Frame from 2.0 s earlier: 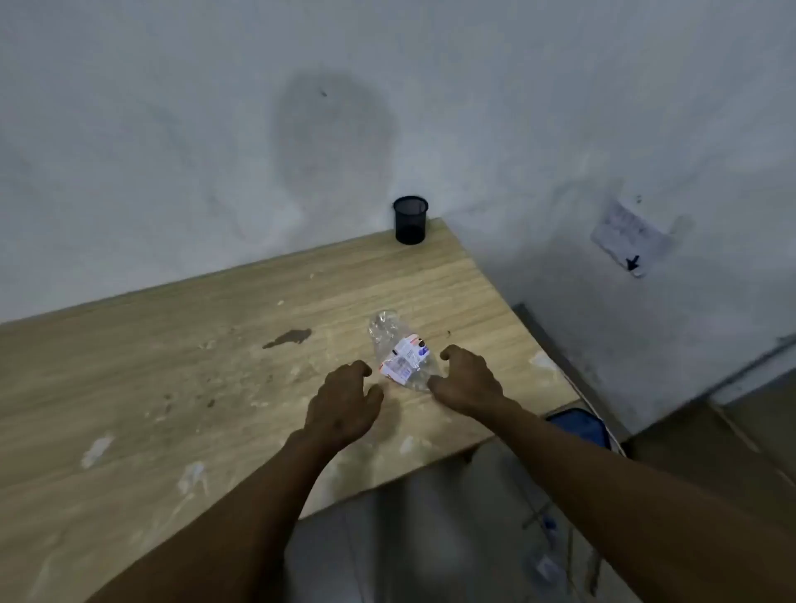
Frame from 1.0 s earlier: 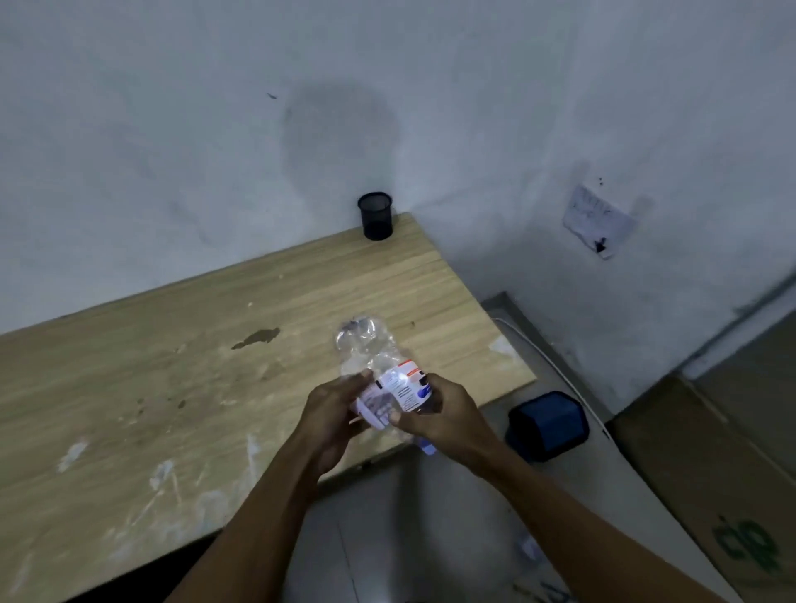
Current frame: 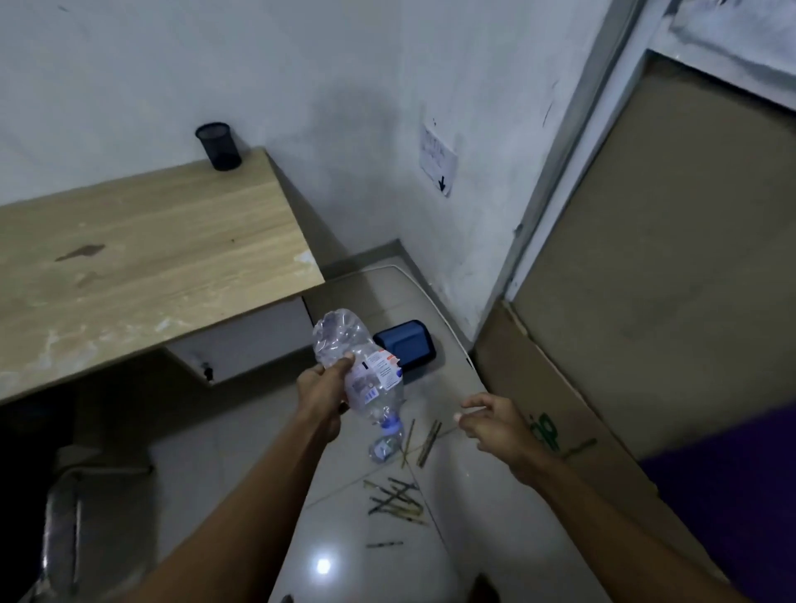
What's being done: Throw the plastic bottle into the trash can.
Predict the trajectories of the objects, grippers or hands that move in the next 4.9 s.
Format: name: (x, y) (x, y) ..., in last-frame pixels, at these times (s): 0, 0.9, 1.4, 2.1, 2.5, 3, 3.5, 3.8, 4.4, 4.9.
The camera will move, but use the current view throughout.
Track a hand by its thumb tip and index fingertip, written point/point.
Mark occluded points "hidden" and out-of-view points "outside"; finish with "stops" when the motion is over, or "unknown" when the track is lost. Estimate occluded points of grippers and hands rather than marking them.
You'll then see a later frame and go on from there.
crushed clear plastic bottle with white and orange label: (359, 366) (432, 347) (413, 344) (395, 344) (407, 346) (412, 351) hidden hidden hidden hidden
crumpled clear plastic bottle with blue cap: (386, 444) (386, 444) (386, 444) (386, 444) (386, 444) (386, 444) (386, 444) (386, 444) (390, 432) (409, 366)
blue trash can swing lid: (405, 343) (405, 343) (405, 343) (413, 335) (402, 328) (402, 334) (404, 338) (404, 342) (404, 343) (406, 336)
left hand: (353, 356)/(354, 360) (434, 343)/(421, 347) (413, 346)/(405, 345) (396, 350)/(391, 346) (408, 355)/(403, 349) (402, 360)/(401, 356) (404, 361)/(404, 357) (397, 384)/(396, 382) (399, 441)/(381, 417) (413, 372)/(405, 354)
right hand: (454, 418)/(458, 411) (478, 349)/(482, 346) (454, 353)/(455, 348) (419, 350)/(416, 326) (421, 341)/(418, 327) stops

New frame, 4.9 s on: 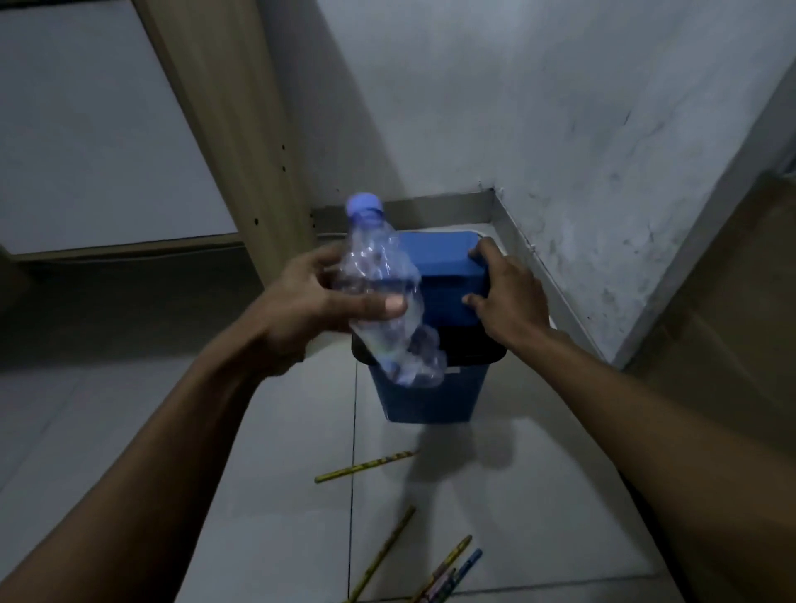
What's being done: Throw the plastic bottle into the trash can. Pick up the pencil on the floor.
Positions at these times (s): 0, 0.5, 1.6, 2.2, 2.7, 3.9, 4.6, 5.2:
blue trash can swing lid: (433, 269) (428, 258) (425, 251) (430, 297) (427, 288) stops
bunch of colorful pencils: (425, 566) (425, 566) (425, 566) (425, 566) (425, 566) (425, 566) (319, 524) (434, 592)
left hand: (387, 310)/(388, 261) (440, 295)/(379, 281) (422, 315)/(412, 330) (401, 308)/(394, 291) (379, 336)/(377, 338) (340, 464)/(336, 453) (336, 519)/(330, 543) outside/(413, 570)
right hand: (468, 296)/(475, 257) (467, 289)/(476, 262) (479, 273)/(475, 261) (479, 276)/(476, 249) (455, 334)/(462, 301) (403, 526)/(395, 518) (445, 531)/(441, 523) (511, 581)/(515, 587)

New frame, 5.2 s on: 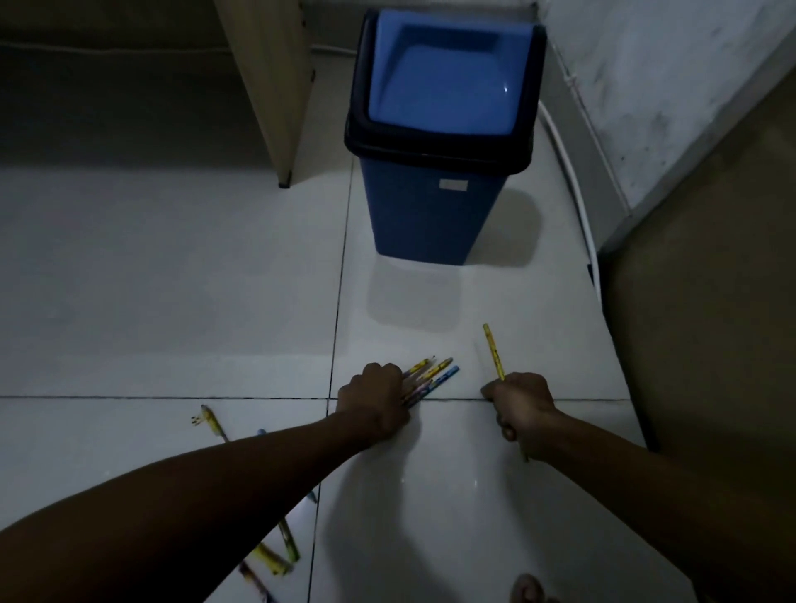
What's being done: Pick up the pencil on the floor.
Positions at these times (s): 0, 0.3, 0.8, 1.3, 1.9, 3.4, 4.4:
bunch of colorful pencils: (417, 380) (423, 380) (399, 355) (287, 346) (177, 381) (67, 480) (91, 465)
left hand: (407, 411)/(393, 381) (404, 406)/(397, 383) (393, 375)/(379, 368) (322, 329)/(314, 348) (212, 353)/(221, 377) (124, 437)/(133, 438) (142, 429)/(129, 438)
right hand: (485, 393)/(489, 396) (488, 388)/(496, 391) (469, 390)/(476, 392) (347, 370)/(351, 366) (289, 431)/(288, 430) (270, 459)/(288, 450) (268, 452)/(283, 459)

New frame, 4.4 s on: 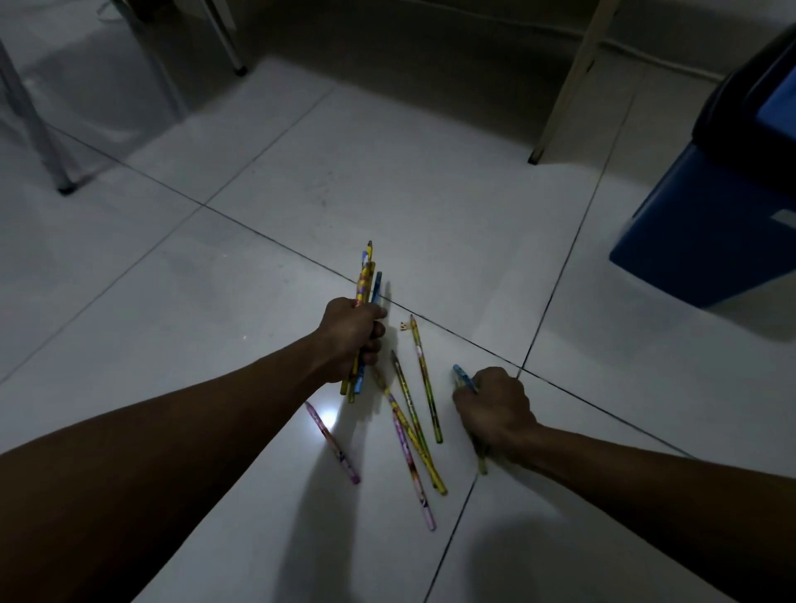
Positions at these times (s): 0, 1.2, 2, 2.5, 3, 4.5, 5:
bunch of colorful pencils: (363, 321) (288, 422) (329, 380) (315, 375) (359, 406) (476, 337) (517, 294)
left hand: (384, 314)/(378, 315) (340, 422)/(307, 439) (349, 377)/(351, 388) (334, 373)/(328, 383) (404, 409)/(369, 416) (480, 360)/(431, 293) (440, 287)/(453, 329)
right hand: (458, 386)/(468, 399) (442, 351)/(440, 361) (415, 362)/(428, 370) (393, 375)/(416, 379) (430, 352)/(440, 361) (452, 301)/(460, 316) (511, 244)/(510, 260)

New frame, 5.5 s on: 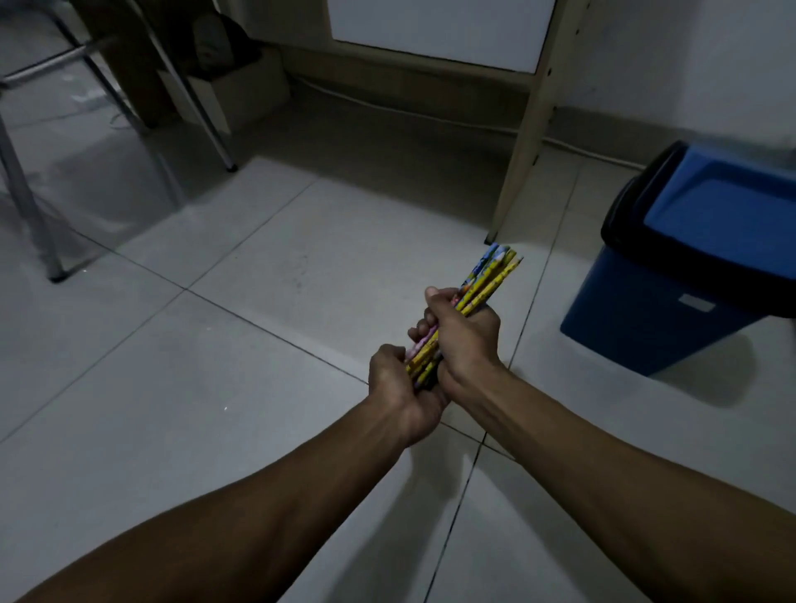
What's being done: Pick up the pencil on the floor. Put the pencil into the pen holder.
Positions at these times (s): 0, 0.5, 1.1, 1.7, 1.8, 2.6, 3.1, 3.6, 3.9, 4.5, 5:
bunch of colorful pencils: (463, 311) (474, 275) (537, 172) hidden hidden hidden hidden outside outside outside outside
left hand: (414, 347)/(443, 341) (424, 295)/(464, 288) (420, 180)/(402, 176) unknown
right hand: (427, 294)/(433, 302) (435, 263)/(441, 269) (491, 155)/(511, 183) unknown

